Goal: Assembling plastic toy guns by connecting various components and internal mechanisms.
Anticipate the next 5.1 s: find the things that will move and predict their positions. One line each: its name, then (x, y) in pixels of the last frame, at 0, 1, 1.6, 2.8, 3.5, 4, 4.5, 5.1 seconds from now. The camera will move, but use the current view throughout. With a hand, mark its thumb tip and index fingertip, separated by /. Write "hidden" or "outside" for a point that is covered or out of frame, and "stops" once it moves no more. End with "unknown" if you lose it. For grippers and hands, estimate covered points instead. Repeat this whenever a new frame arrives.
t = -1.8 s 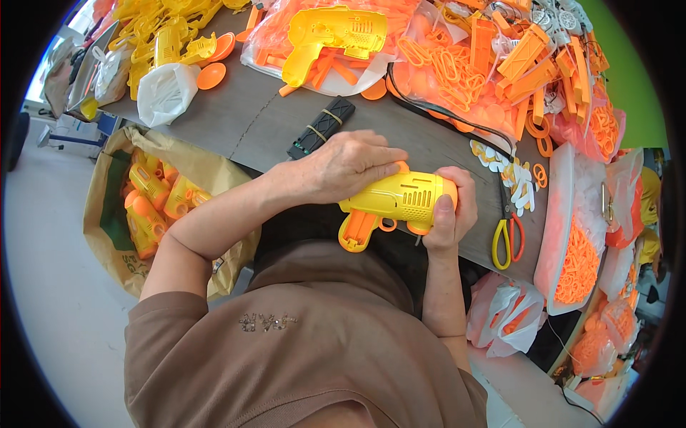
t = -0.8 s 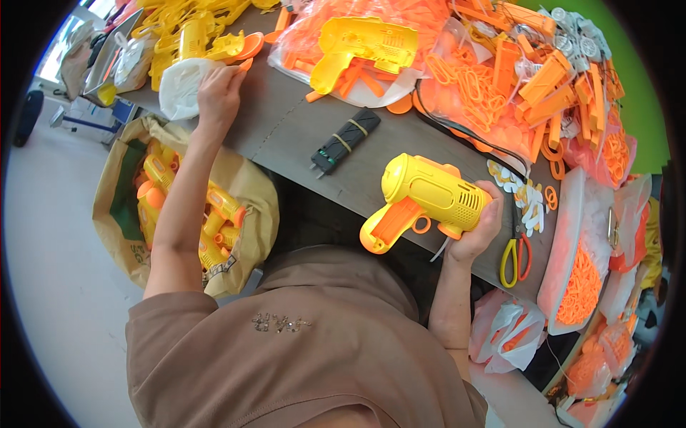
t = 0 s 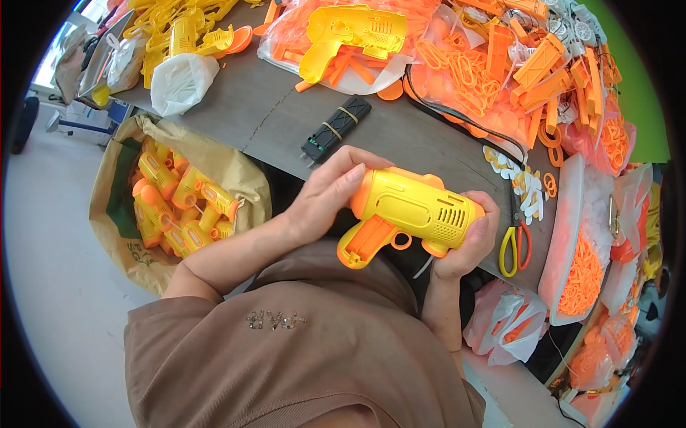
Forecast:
yellow and orange toy bubble gun: (409, 209) (359, 295) (422, 185) (414, 172) (409, 177) (422, 177) stops
round orange end cap: (361, 194) (312, 284) (384, 172) (385, 158) (385, 154) stops
left hand: (359, 168)/(381, 167) (380, 226)/(396, 243) (404, 203)/(414, 139) (411, 177)/(411, 137) (401, 159)/(406, 142) (398, 161)/(399, 138) (400, 159)/(399, 136) (405, 157)/(402, 119)
right hand: (487, 222)/(469, 193) (400, 337)/(405, 308) (491, 164)/(473, 169) (438, 155)/(435, 151) (431, 172)/(424, 165) (541, 199)/(546, 194) (527, 198)/(533, 197) (551, 177)/(552, 172)

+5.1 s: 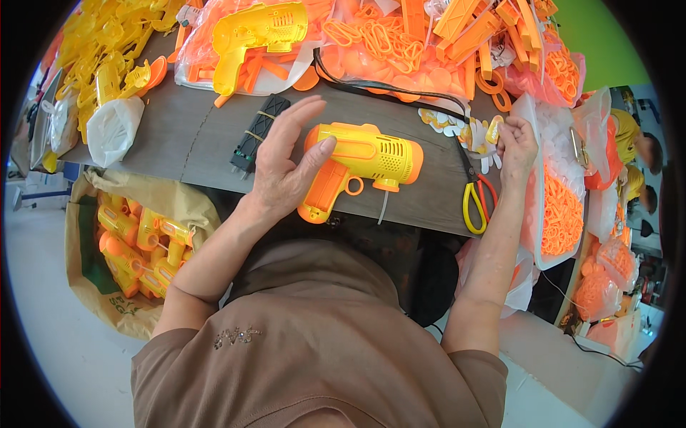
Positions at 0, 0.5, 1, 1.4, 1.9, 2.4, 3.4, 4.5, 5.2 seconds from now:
yellow Bubble sticker: (494, 129) (432, 105) (366, 90) (362, 112) (360, 131) (399, 152) (359, 156) stops
yellow Bubble sticker: hidden hidden (351, 91) (329, 99) (324, 108) (322, 190) (323, 197) (325, 208) (325, 203)
left hand: (331, 143)/(319, 106) (427, 113)/(422, 114) (368, 101)/(372, 104) (350, 105)/(350, 110) (346, 121)/(348, 132) (309, 185)/(312, 179) (312, 185)/(308, 182) (316, 200)/(309, 189) (315, 190)/(309, 188)
right hand: (501, 124)/(501, 118) (446, 102)/(446, 93) (368, 125)/(376, 124) (372, 130)/(378, 141) (365, 158)/(373, 144) (409, 161)/(415, 136) (375, 175)/(378, 144) (385, 190)/(377, 153) (395, 177)/(412, 137)

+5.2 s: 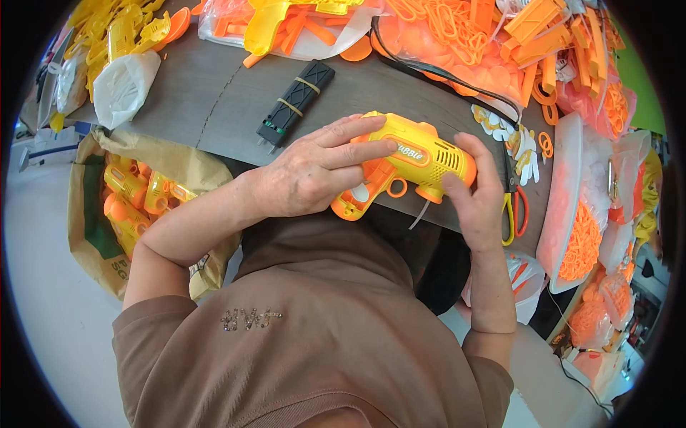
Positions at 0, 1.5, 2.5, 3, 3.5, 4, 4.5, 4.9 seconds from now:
yellow Bubble sticker: hidden hidden hidden hidden (399, 166) (410, 188) (413, 153) (432, 162)
yellow Bubble sticker: (360, 193) (326, 141) (388, 197) (392, 188) (382, 163) (394, 146) (386, 113) (395, 127)
left hand: (351, 176)/(345, 174) (349, 156)/(340, 153) (377, 185)/(375, 179) (392, 193)/(385, 178) (412, 188)/(391, 180) (416, 166)/(404, 172) (409, 127)/(391, 150) (415, 146)/(402, 155)
right hand: (441, 176)/(464, 135) (433, 27)/(443, 28) (437, 151)/(432, 144) (418, 189)/(423, 175) (425, 168)/(418, 170) (422, 168)/(422, 171) (410, 174)/(433, 162) (435, 177)/(459, 169)

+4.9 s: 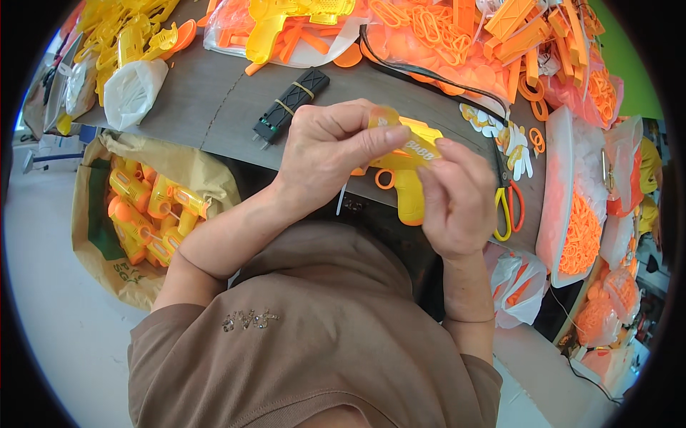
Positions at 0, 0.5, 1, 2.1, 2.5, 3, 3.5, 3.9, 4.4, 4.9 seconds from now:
yellow and orange toy bubble gun: (397, 153) (399, 148) (397, 150) (397, 150) (394, 151) (399, 169) (404, 152) (157, 134) (108, 181) (105, 191)
round orange end cap: hidden hidden hidden hidden hidden hidden (448, 160) (178, 94) (124, 147) (99, 180)
yellow Bubble sticker: (419, 150) (438, 155) (415, 152) (412, 151) (413, 152) (416, 151) (419, 150) hidden hidden hidden
yellow Bubble sticker: (383, 119) (364, 185) (366, 187) (370, 190) (372, 190) (427, 170) (473, 155) stops
left hand: (401, 135)/(391, 145) (358, 186)/(357, 170) (357, 184)/(358, 170) (360, 187)/(354, 174) (358, 183)/(357, 172) (472, 159)/(466, 141) (364, 172)/(397, 114) (156, 178)/(135, 129) (114, 177)/(95, 177) (108, 199)/(99, 194)
right hand: (424, 167)/(444, 154) (445, 163)/(457, 135) (421, 160)/(440, 127) (426, 162)/(434, 135) (430, 150)/(429, 133) (545, 193)/(535, 172) (416, 190)/(451, 156) (393, 184)/(408, 144) (349, 127)/(342, 89) (324, 15)/outside

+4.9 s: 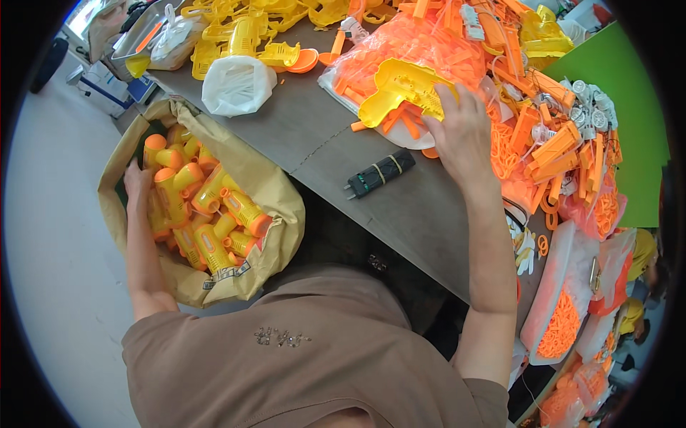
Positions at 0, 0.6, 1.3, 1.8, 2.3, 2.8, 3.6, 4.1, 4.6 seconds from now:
yellow toy gun half shell: (407, 88) (421, 108) (450, 209) (450, 206) (463, 220) stops
white motor pump with tube: hidden (471, 21) (471, 21) (472, 30) (522, 95) (482, 161) (469, 131) (486, 146) (503, 183)
orange wired battery holder: hidden hidden outside outside (546, 2) (561, 145) (488, 163) stops
left hand: (146, 166)/(138, 155) (369, 157)/(372, 111) (413, 248)/(434, 222) (413, 244)/(429, 206) (456, 149)/(466, 167) (476, 144)/(482, 138) (466, 135)/(468, 132) (487, 162)/(484, 145) (486, 197)/(505, 167)
right hand: (431, 112)/(441, 84) (481, 127)/(480, 123) (516, 35)/(519, 33) outside (559, 25)/(539, 11) (541, 197)/(533, 152) (495, 180)/(471, 187) (501, 190)/(486, 192) (478, 212)/(480, 207)

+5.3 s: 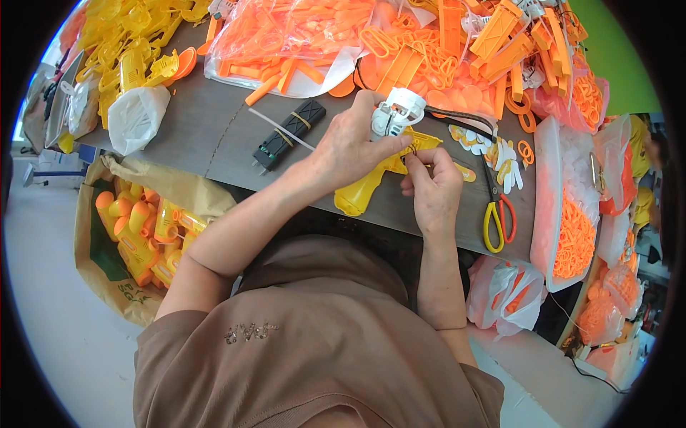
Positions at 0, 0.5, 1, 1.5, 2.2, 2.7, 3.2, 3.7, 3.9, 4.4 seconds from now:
white motor pump with tube: (397, 113) (407, 113) (414, 113) (422, 118) (425, 125) (435, 137) (437, 152) (423, 150) (420, 151) (403, 153)
orange wired battery holder: (401, 71) (401, 71) (401, 71) (401, 71) (401, 71) (401, 71) (374, 39) (304, 110) (315, 113) (349, 146)
left hand: (410, 145)/(383, 113) (419, 140)/(388, 108) (419, 142)/(396, 104) (418, 147)/(411, 108) (411, 153)/(413, 111) (357, 125)/(393, 111) (388, 105)/(400, 96) (360, 152)/(364, 117) (367, 143)/(360, 113) (346, 154)/(368, 116)
right hand: (407, 156)/(408, 162) (416, 155)/(419, 161) (414, 156)/(422, 155) (416, 175)/(421, 155) (423, 128)/(439, 98) (452, 140)/(452, 117) (458, 156)/(455, 131) (441, 158)/(447, 136) (439, 158)/(443, 136) (408, 161)/(428, 139)

